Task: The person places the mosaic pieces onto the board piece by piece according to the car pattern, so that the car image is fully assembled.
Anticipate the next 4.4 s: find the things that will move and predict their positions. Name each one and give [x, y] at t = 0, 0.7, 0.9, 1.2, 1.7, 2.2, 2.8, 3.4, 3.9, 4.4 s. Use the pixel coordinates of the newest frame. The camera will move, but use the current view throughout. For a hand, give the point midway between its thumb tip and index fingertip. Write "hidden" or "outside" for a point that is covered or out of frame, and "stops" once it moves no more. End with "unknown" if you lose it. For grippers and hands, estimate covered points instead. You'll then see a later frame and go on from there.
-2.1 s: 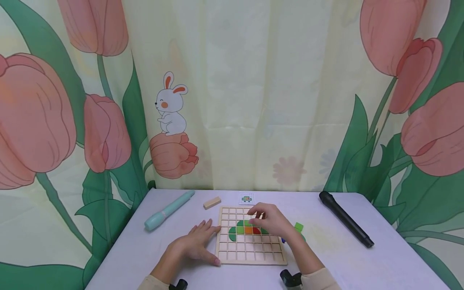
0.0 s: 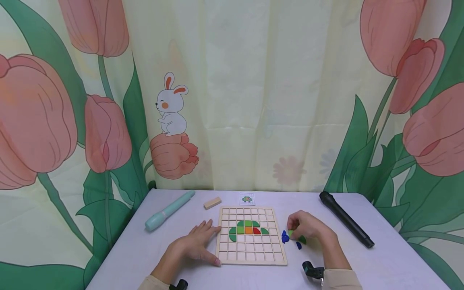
light green square tile: [291, 234] [281, 221] [277, 219] [269, 218] [257, 223] [246, 232] [240, 236] stops
right hand: [293, 237] [283, 222] [279, 221] [272, 220] [259, 225] [249, 234] [243, 240] [243, 241] [252, 228] [268, 222]

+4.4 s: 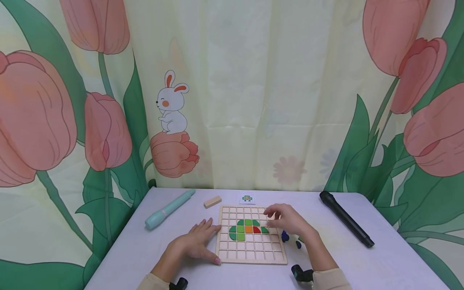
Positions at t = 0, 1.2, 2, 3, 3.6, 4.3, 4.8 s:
light green square tile: hidden [296, 230] [295, 228] [275, 217] [263, 222] [252, 230] [250, 236]
right hand: [268, 221] [299, 233] [296, 231] [278, 219] [266, 224] [254, 234] [252, 239]

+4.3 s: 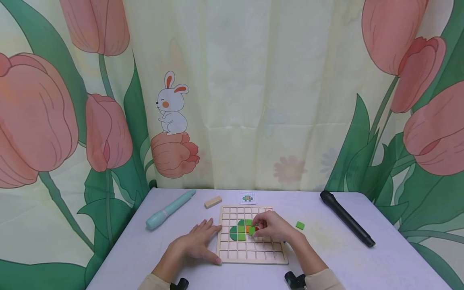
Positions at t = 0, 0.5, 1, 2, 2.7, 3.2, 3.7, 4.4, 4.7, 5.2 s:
right hand: [255, 233] [252, 239] [252, 240] [260, 222] [279, 215] [292, 220] [301, 227] stops

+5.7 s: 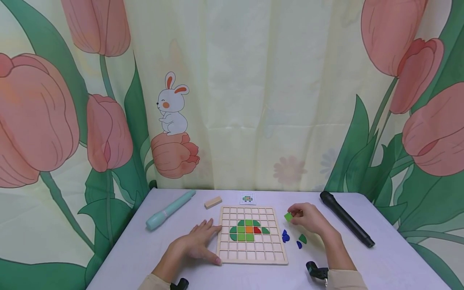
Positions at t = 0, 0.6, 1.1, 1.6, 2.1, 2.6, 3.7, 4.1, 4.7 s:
light green square tile: [289, 217] [272, 218] [261, 228] [258, 234] stops
right hand: [292, 219] [275, 221] [264, 229] [261, 237] [261, 239] [264, 233] [298, 234] [305, 238] [306, 239]

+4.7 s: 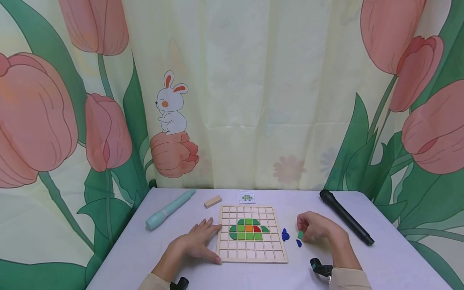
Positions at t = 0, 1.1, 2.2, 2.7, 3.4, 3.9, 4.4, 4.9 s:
dark green quarter-circle tile: [300, 235] [277, 222] [268, 231] [265, 236] stops
right hand: [306, 237] [278, 224] [268, 232] [266, 236] [267, 237] [268, 235] [276, 223] [289, 228]

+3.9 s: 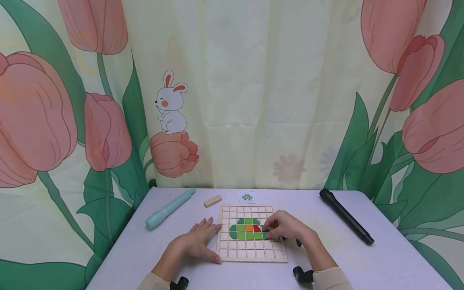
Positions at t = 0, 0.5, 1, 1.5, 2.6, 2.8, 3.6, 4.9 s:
blue semicircle tile: [287, 235] [287, 235] [287, 235] [287, 235] [287, 234] [287, 233] [278, 216] [248, 230]
right hand: [268, 235] [276, 223] [289, 228] [293, 233] [290, 236] [291, 232] [282, 216] [251, 233]

